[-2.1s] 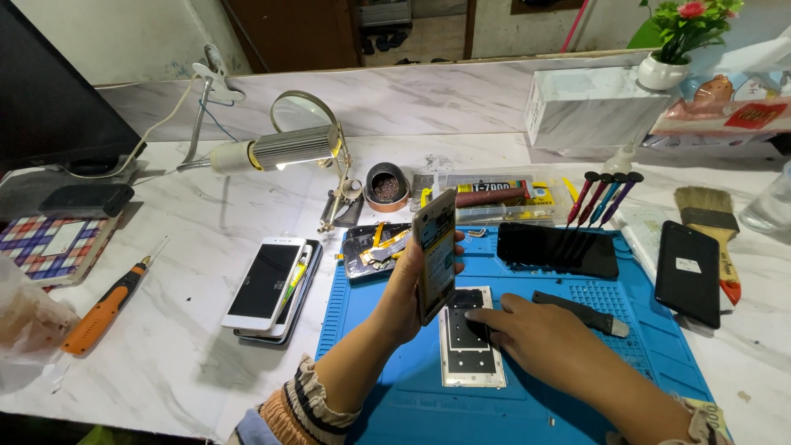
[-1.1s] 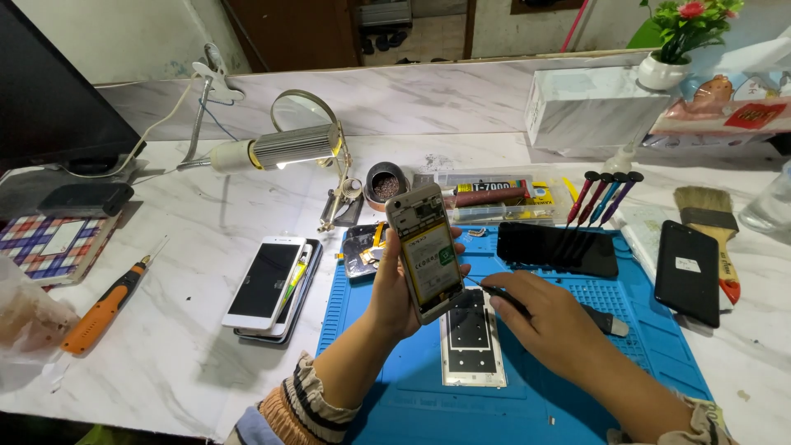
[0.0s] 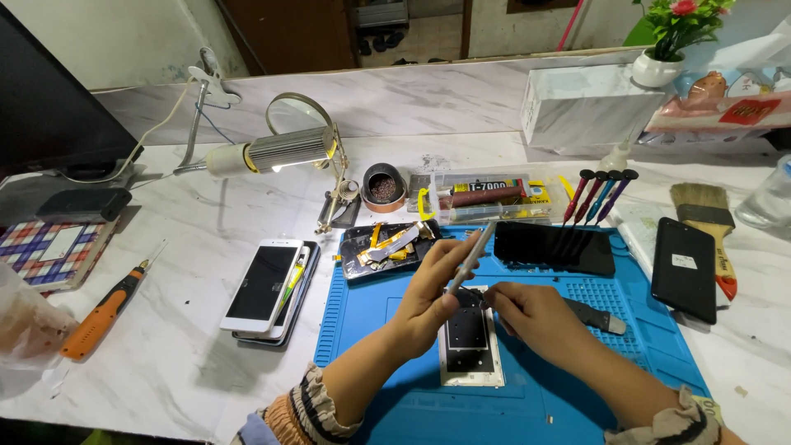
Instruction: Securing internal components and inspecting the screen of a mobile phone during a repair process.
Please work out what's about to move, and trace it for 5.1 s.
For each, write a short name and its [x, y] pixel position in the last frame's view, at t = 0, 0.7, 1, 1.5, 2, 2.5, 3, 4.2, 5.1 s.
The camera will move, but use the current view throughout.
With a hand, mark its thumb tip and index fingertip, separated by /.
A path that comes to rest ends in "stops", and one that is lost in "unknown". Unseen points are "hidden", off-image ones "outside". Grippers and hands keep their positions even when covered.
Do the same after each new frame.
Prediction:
gold phone with exposed battery: [471, 258] [450, 252] [441, 259] [440, 262] [444, 263] [434, 261] [433, 262] [445, 269] [442, 269]
black precision screwdriver: [483, 293] [479, 294] [473, 297] [477, 297] [481, 299] [496, 304] [492, 301] [493, 306] [477, 304]
left hand: [450, 296]/[477, 238] [431, 287]/[458, 227] [423, 261]/[451, 228] [422, 266]/[453, 233] [424, 267]/[455, 233] [408, 254]/[455, 236] [406, 252]/[455, 236] [424, 260]/[461, 239] [417, 252]/[463, 248]
right hand: [488, 292]/[502, 324] [478, 298]/[477, 314] [480, 311]/[483, 295] [485, 304]/[482, 299] [488, 302]/[488, 287] [479, 316]/[493, 273] [487, 302]/[490, 284] [484, 309]/[489, 275] [487, 313]/[490, 304]

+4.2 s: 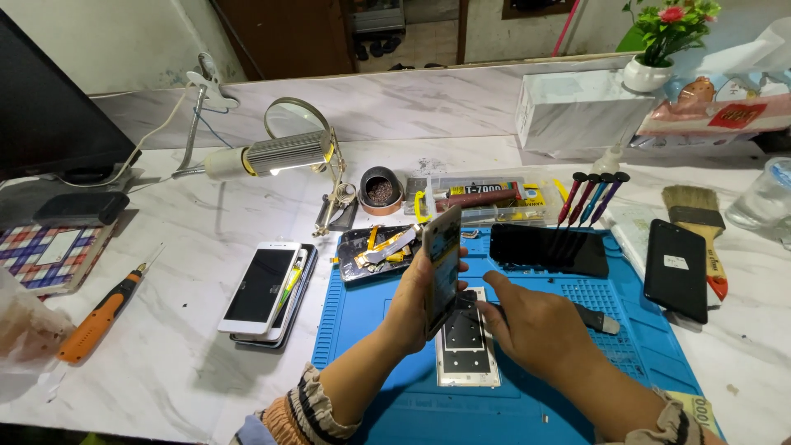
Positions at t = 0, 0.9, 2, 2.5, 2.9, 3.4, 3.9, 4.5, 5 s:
gold phone with exposed battery: [442, 269] [439, 269] [434, 265] [433, 264] [436, 264] [436, 264] [428, 259] stops
left hand: [422, 260]/[457, 240] [415, 253]/[460, 249] [408, 251]/[455, 244] [409, 250]/[451, 236] [412, 249]/[454, 238] [413, 248]/[454, 238] [405, 245]/[441, 229] [403, 242]/[448, 234] [392, 236]/[447, 233]
right hand: [481, 309]/[485, 276] [484, 314]/[486, 305] [479, 319]/[479, 273] [475, 325]/[473, 270] [483, 318]/[467, 283] [486, 320]/[477, 299] [489, 325]/[471, 297] [492, 328]/[475, 291] [495, 332]/[474, 301]

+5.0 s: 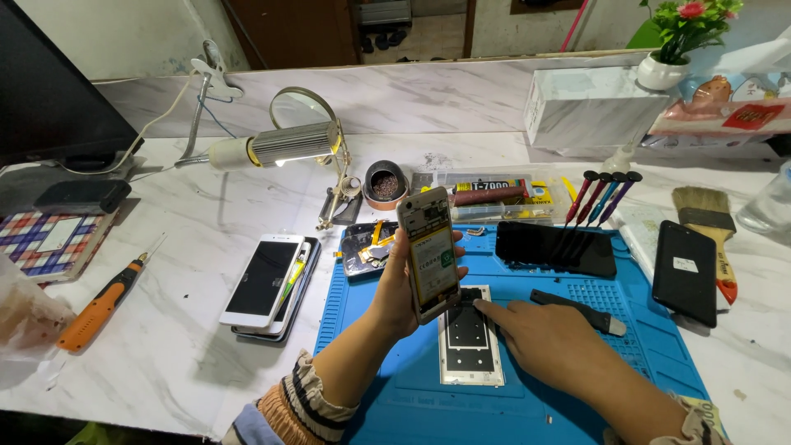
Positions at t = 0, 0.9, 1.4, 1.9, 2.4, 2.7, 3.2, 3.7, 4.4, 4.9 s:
gold phone with exposed battery: [430, 253] [421, 251] [423, 253] [427, 253] [448, 261] [428, 258] [434, 260] [429, 255] stops
black precision screwdriver: hidden [485, 290] [469, 306] [454, 322] [470, 333] [458, 326] [464, 330] [476, 332] stops
left hand: [398, 231]/[454, 229] [383, 226]/[444, 218] [387, 230]/[443, 217] [396, 237]/[451, 228] [432, 275]/[460, 228] [408, 259]/[438, 222] [414, 250]/[447, 230] [402, 251]/[441, 226] [405, 250]/[442, 225] [407, 246]/[440, 221]
right hand: [500, 331]/[478, 300] [497, 308]/[481, 279] [472, 342]/[454, 309] [472, 341]/[450, 314] [468, 318]/[464, 353] [461, 334]/[476, 345] [471, 327]/[463, 304] [466, 353]/[473, 298] [458, 348]/[464, 284] [466, 342]/[454, 299]

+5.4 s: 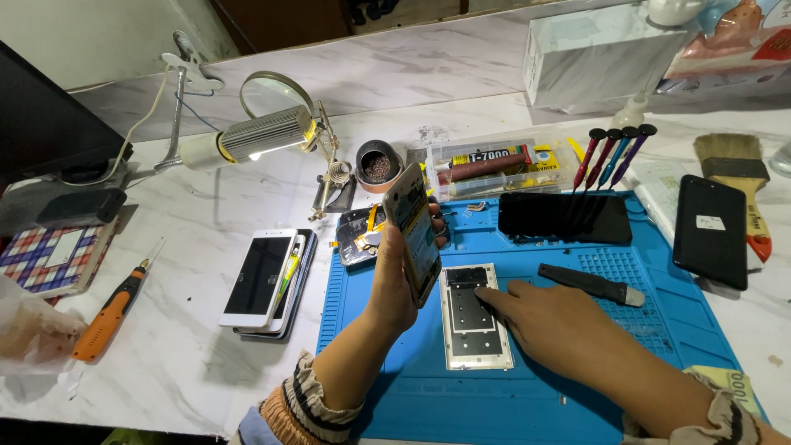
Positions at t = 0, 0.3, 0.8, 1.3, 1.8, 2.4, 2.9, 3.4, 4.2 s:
gold phone with exposed battery: [414, 234] [414, 234] [415, 237] [420, 238] [424, 240] [429, 241] [436, 245] [428, 242] [428, 241]
black precision screwdriver: [474, 317] [472, 318] [467, 319] [463, 337] [464, 341] [464, 325] [455, 319] [468, 323] [465, 319]
left hand: [391, 229]/[423, 195] [390, 227]/[424, 196] [373, 215]/[430, 196] [380, 223]/[438, 200] [381, 224]/[444, 204] [405, 236]/[445, 211] [421, 243]/[442, 209] [404, 237]/[442, 213] [405, 239]/[438, 208]
right hand: [494, 320]/[478, 287] [497, 322]/[479, 289] [484, 327]/[453, 294] [476, 337]/[443, 303] [470, 337]/[441, 305] [467, 328]/[441, 306] [456, 334]/[465, 313] [470, 343]/[458, 299] [470, 323]/[461, 273]

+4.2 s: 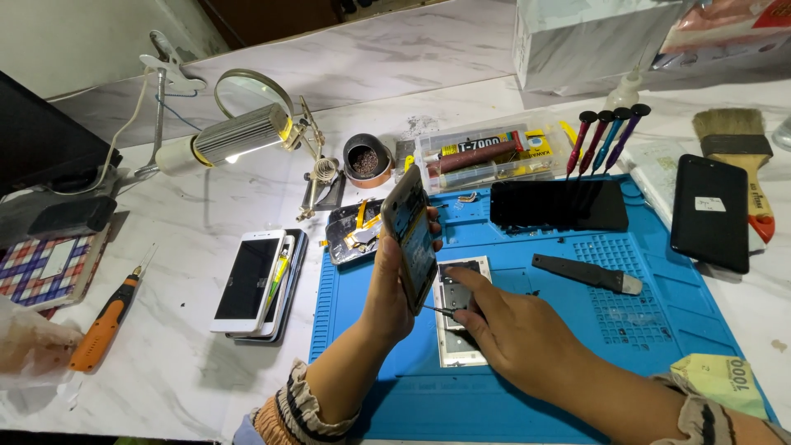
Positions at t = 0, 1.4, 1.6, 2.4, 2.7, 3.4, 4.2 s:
gold phone with exposed battery: [412, 239] [400, 234] [401, 236] [396, 242] [395, 243] [429, 266] [444, 282]
black precision screwdriver: [456, 315] [481, 285] [482, 272] [474, 283] [486, 276] [496, 276] [523, 267]
left hand: [386, 238]/[421, 203] [366, 228]/[409, 196] [356, 219]/[419, 197] [338, 220]/[432, 211] [332, 221]/[435, 213] [371, 230]/[467, 236] [383, 235]/[489, 245]
right hand: [460, 320]/[451, 268] [492, 308]/[479, 270] [488, 292]/[474, 257] [480, 301]/[463, 269] [485, 292]/[471, 258] [494, 289]/[474, 250] [509, 274]/[508, 243]

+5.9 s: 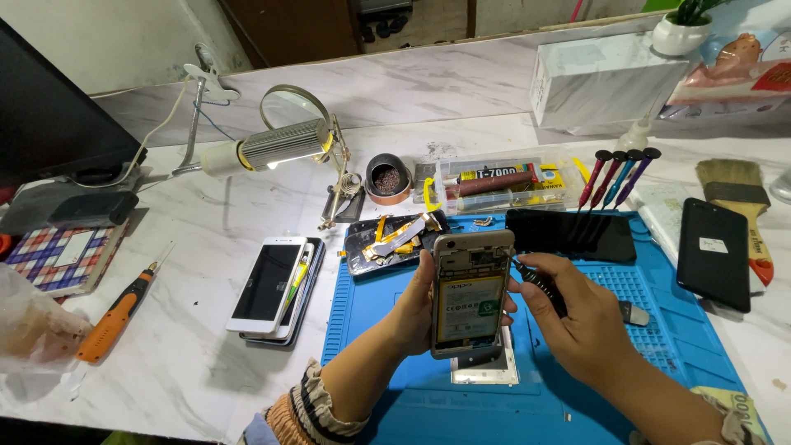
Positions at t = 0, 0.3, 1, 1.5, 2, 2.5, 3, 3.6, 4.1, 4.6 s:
gold phone with exposed battery: [471, 294] [471, 294] [475, 299] [477, 300] [476, 302] [459, 285] [449, 278] [453, 280] [455, 284] [460, 284]
black precision screwdriver: [540, 284] [541, 284] [543, 288] [543, 285] [540, 279] [521, 282] [502, 316] [513, 307] [528, 291] [515, 298]
left hand: [423, 253]/[511, 262] [426, 253]/[510, 265] [426, 248]/[521, 275] [425, 248]/[522, 272] [429, 244]/[518, 270] [410, 239]/[490, 246] [394, 241]/[477, 233] [397, 245]/[490, 250] [400, 245]/[485, 236] [409, 246]/[494, 248]
right hand: [529, 290]/[527, 259] [528, 291]/[526, 261] [529, 293]/[527, 264] [531, 294]/[531, 263] [529, 285]/[524, 256] [513, 293]/[503, 258] [495, 328]/[499, 318] [502, 317]/[501, 302] [520, 299]/[521, 285] [506, 309]/[510, 297]

